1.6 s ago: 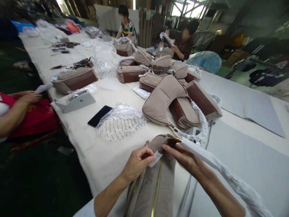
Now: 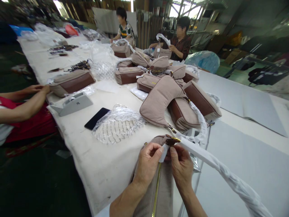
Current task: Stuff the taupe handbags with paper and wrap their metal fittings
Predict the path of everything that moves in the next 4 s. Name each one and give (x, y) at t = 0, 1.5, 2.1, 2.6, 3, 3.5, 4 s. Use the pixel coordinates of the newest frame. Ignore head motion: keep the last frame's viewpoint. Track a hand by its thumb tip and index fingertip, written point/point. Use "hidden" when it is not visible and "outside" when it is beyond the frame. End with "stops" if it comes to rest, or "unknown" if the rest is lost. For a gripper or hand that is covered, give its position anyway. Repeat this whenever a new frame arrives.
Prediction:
taupe handbag with gold zippers: (157, 181) (153, 185) (152, 182) (154, 183) (152, 184) stops
small white paper strip: (163, 153) (153, 155) (150, 155) (151, 160) (152, 161) (152, 158) (149, 160)
left hand: (163, 148)/(162, 151) (153, 157)/(156, 156) (150, 156)/(153, 155) (151, 161)/(153, 161) (147, 152)/(152, 157) (156, 160)/(153, 166) (156, 165)/(154, 159)
right hand: (172, 150)/(170, 148) (161, 157)/(157, 158) (160, 155)/(157, 150) (161, 157)/(160, 156) (162, 161)/(156, 159) unknown

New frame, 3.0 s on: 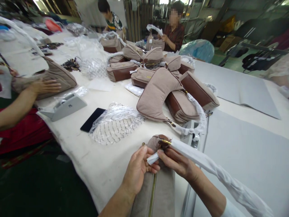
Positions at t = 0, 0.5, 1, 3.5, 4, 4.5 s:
taupe handbag with gold zippers: (155, 182) (153, 184) (154, 184) (150, 192) (146, 199) (147, 194)
left hand: (147, 150)/(153, 154) (157, 157)/(154, 163) (158, 162)/(156, 156) (155, 159)/(154, 163) stops

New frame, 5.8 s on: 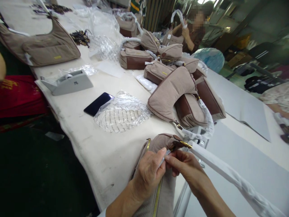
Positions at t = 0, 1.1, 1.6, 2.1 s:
small white paper strip: (164, 157) (165, 159) (164, 159) (165, 166)
left hand: (163, 160)/(166, 151) (167, 160)/(167, 156) (165, 158)/(164, 158) (167, 161)/(169, 162)
right hand: (164, 154)/(168, 162) (171, 163)/(173, 161) (169, 164)/(165, 152) (169, 162)/(163, 164)

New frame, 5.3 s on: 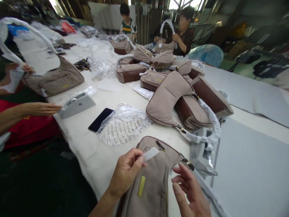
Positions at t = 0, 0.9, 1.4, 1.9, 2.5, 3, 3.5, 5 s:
taupe handbag with gold zippers: (151, 178) (150, 184) (152, 178) (152, 178) (153, 175) stops
small white paper strip: (149, 154) (151, 157) (154, 144) (162, 149) (159, 146) (160, 150) (159, 144) (157, 149)
left hand: (143, 157)/(144, 159) (151, 156)/(148, 154) (152, 144)/(154, 145) (161, 148)/(163, 150) (160, 139)/(157, 144) (162, 146)/(160, 150) unknown
right hand: (174, 181)/(177, 164) (162, 148)/(160, 150) (165, 149)/(160, 148) (167, 147)/(163, 142) (165, 152)/(162, 150) (167, 153)/(163, 151) (164, 145)/(163, 148) (165, 150)/(161, 149)

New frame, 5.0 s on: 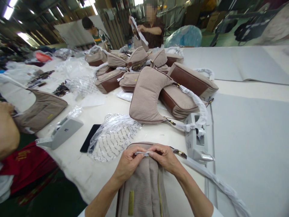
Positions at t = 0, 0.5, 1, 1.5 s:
left hand: (143, 153)/(147, 153) (142, 154)/(147, 155) (146, 154)/(147, 154) (145, 159)/(144, 161)
right hand: (150, 152)/(147, 152) (148, 154)/(147, 156) (148, 155)/(148, 157) (200, 147)/(197, 148)

